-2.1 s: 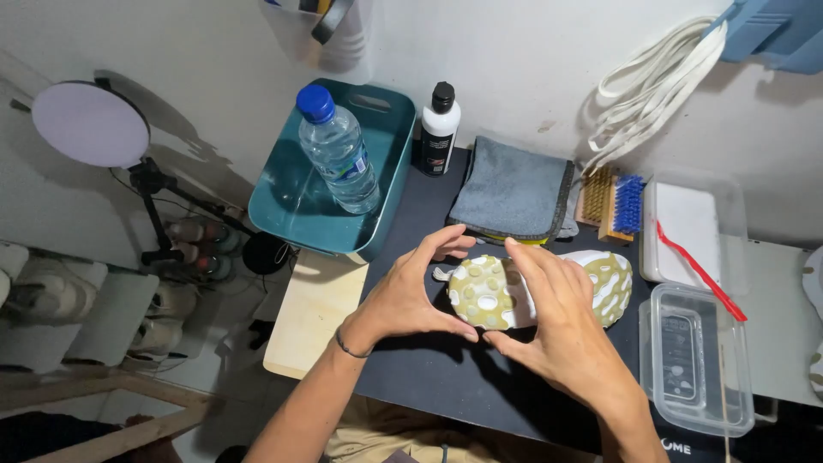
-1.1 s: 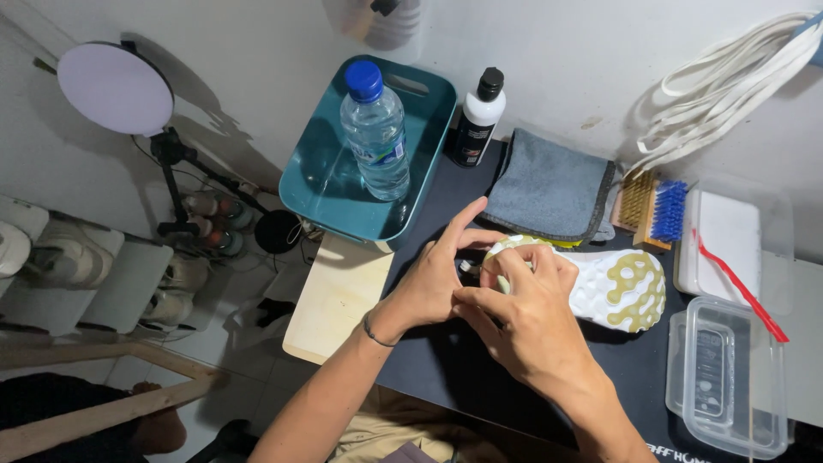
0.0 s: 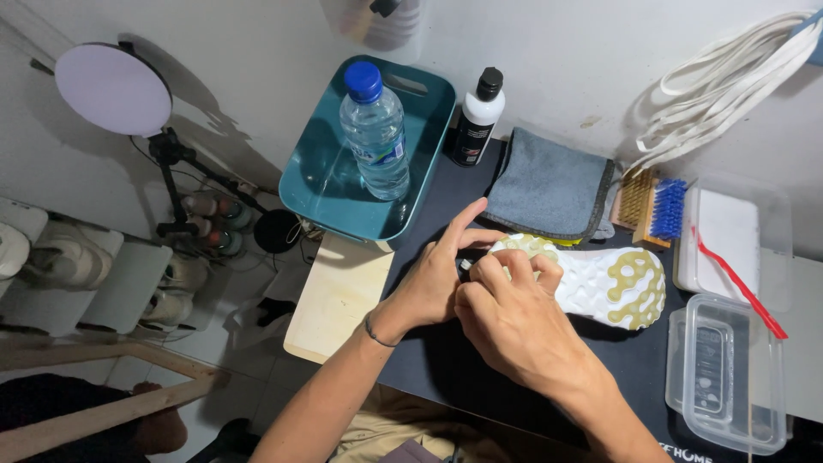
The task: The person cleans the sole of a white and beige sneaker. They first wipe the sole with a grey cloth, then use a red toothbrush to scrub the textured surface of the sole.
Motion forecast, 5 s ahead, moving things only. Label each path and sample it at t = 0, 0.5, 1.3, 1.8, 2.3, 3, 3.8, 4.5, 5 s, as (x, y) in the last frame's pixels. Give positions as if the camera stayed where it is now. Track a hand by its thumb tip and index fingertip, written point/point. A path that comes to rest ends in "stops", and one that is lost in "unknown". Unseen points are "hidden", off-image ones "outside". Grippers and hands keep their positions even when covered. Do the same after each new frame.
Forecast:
left hand: (486, 280)/(482, 201) (508, 318)/(496, 237) (512, 311)/(493, 225) (501, 308)/(491, 216) (503, 303)/(485, 204) (502, 297)/(486, 206) (494, 291)/(477, 207) (513, 317)/(490, 226) (507, 328)/(501, 223)
right hand: (468, 296)/(474, 307) (454, 218)/(459, 223) (389, 210)/(400, 209) (407, 221)/(410, 210) (469, 314)/(468, 309) (471, 304)/(468, 314) (446, 256)/(450, 261) (409, 208)/(396, 197) (555, 167)/(554, 131)

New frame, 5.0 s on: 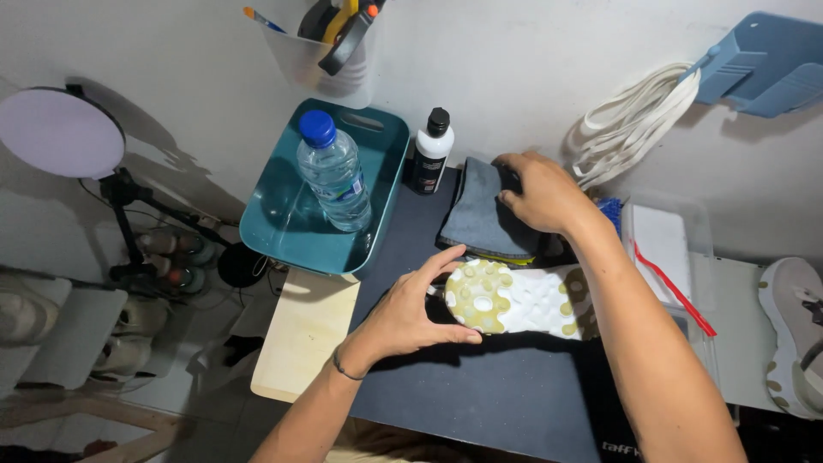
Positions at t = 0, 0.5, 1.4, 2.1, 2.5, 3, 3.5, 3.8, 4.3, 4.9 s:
blue-grey cloth with yellow underside: (491, 212) (483, 208) (478, 266) (467, 261) (466, 251) (511, 230) (476, 274) (466, 266) (502, 249) (461, 268)
left hand: (468, 349)/(456, 249) (483, 348)/(469, 257) (493, 330)/(491, 300) (485, 337)/(474, 305) (484, 340)/(464, 301) (481, 344)/(487, 271) (481, 340)/(469, 302) (480, 340)/(464, 306) (481, 347)/(486, 278) (476, 352)/(469, 309)
right hand: (504, 193)/(500, 160) (498, 215)/(520, 206) (499, 315)/(466, 271) (462, 274)/(475, 267) (466, 251)/(482, 246) (512, 245)/(528, 236) (477, 286)/(481, 273) (464, 266)/(482, 266) (492, 233)/(509, 224) (452, 267)/(473, 269)

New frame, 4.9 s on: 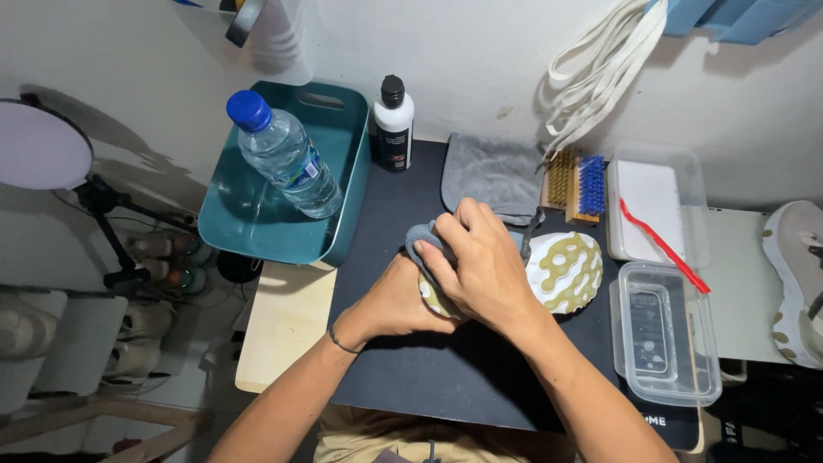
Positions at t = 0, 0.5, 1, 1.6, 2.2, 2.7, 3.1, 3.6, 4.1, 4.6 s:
blue-grey cloth with yellow underside: (431, 244) (461, 213) (444, 289) (463, 296) (480, 275) (490, 276) (481, 275) (475, 285) (493, 278) (485, 286)
left hand: (457, 329)/(449, 286) (455, 320)/(451, 255) (453, 286)/(467, 250) (451, 306)/(464, 253) (469, 324)/(465, 229) (461, 316)/(466, 234) (461, 316)/(466, 234) (462, 321)/(464, 231) (467, 320)/(459, 223) (465, 310)/(455, 217)
right hand: (421, 244)/(444, 244) (456, 190)/(474, 175) (433, 301)/(421, 287) (447, 310)/(442, 293) (460, 292)/(463, 268) (468, 284)/(465, 273) (472, 291)/(464, 279) (481, 300)/(467, 301) (480, 262)/(483, 250) (483, 271)/(489, 259)

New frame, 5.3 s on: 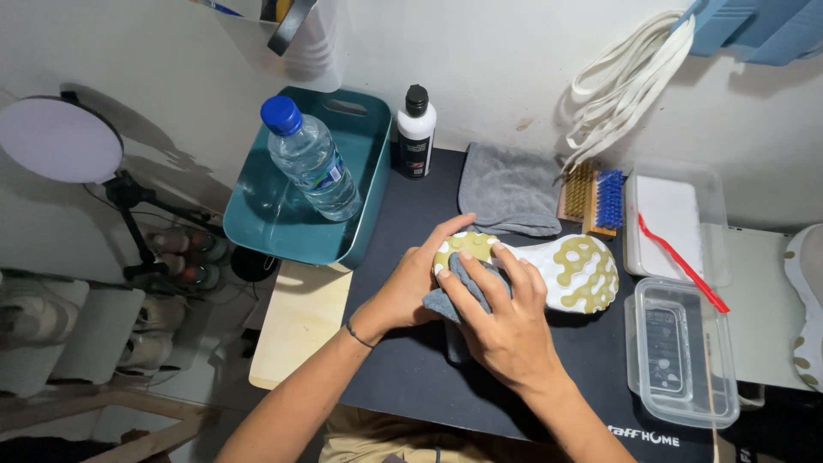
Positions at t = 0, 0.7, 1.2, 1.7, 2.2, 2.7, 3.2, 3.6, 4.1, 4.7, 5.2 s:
blue-grey cloth with yellow underside: (460, 293) (454, 307) (556, 207) (481, 259) (477, 251) (449, 284) (434, 276) (433, 246) (507, 214) (456, 243) (488, 252)
left hand: (474, 289)/(476, 219) (469, 288)/(481, 234) (483, 319)/(481, 228) (485, 321)/(471, 263) (488, 332)/(468, 218) (490, 335)/(478, 245) (493, 331)/(481, 247) (490, 329)/(480, 250) (485, 339)/(435, 210) (488, 331)/(434, 197) (485, 338)/(464, 217)
right hand: (468, 297)/(444, 275) (475, 295)/(457, 279) (556, 215)/(636, 194) (486, 284)/(481, 263) (481, 256)/(470, 237) (463, 302)/(422, 272) (420, 294)/(434, 273) (426, 261)/(431, 219) (493, 215)/(492, 182) (439, 250)/(461, 250) (474, 257)/(488, 233)

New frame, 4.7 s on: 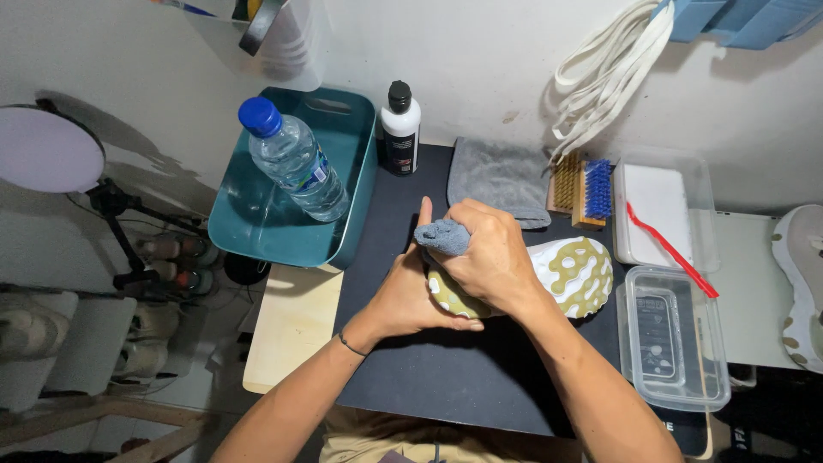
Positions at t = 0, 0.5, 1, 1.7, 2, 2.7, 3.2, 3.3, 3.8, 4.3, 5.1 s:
blue-grey cloth with yellow underside: (444, 238) (474, 246) (473, 232) (450, 301) (446, 289) (529, 221) (465, 240) (465, 240) (515, 212) (445, 259) (422, 268)
left hand: (478, 325)/(420, 192) (476, 332)/(450, 211) (477, 329)/(447, 207) (466, 291)/(457, 228) (462, 296)/(460, 234) (483, 326)/(457, 240) (485, 326)/(439, 215) (485, 327)/(445, 224) (480, 329)/(449, 250) (477, 332)/(443, 256) (484, 333)/(450, 218)
right hand: (427, 246)/(448, 245) (461, 252)/(473, 226) (476, 234)/(473, 225) (457, 329)/(439, 271) (443, 307)/(442, 277) (525, 214)/(551, 190) (454, 230)/(481, 242) (454, 228)/(482, 242) (510, 193)/(523, 208) (429, 249)/(459, 252) (421, 294)/(428, 257)

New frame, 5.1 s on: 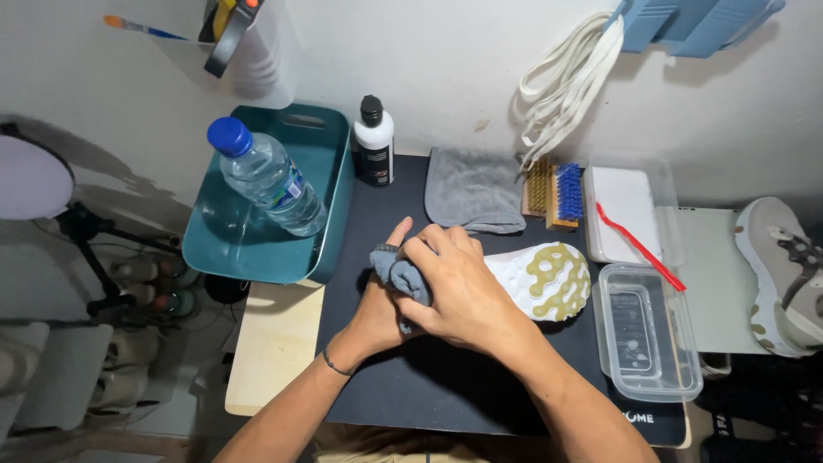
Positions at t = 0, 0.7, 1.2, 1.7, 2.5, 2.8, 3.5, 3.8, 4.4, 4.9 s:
blue-grey cloth with yellow underside: (401, 279) (404, 257) (484, 234) (450, 250) (476, 226) (436, 282) (454, 227) (473, 263) (449, 250) (486, 202)
left hand: (465, 339)/(427, 228) (467, 346)/(424, 229) (455, 338)/(419, 238) (467, 332)/(438, 250) (461, 335)/(422, 259) (454, 337)/(391, 219) (461, 341)/(407, 221) (464, 335)/(428, 231) (467, 333)/(444, 249) (459, 333)/(439, 244)
right hand: (402, 305)/(407, 268) (406, 272)/(407, 241) (469, 233)/(476, 210) (431, 246)/(458, 251) (463, 209)/(470, 206) (413, 294)/(428, 261) (447, 222)/(468, 229) (484, 256)/(479, 214) (446, 258)/(464, 249) (480, 184)/(501, 193)

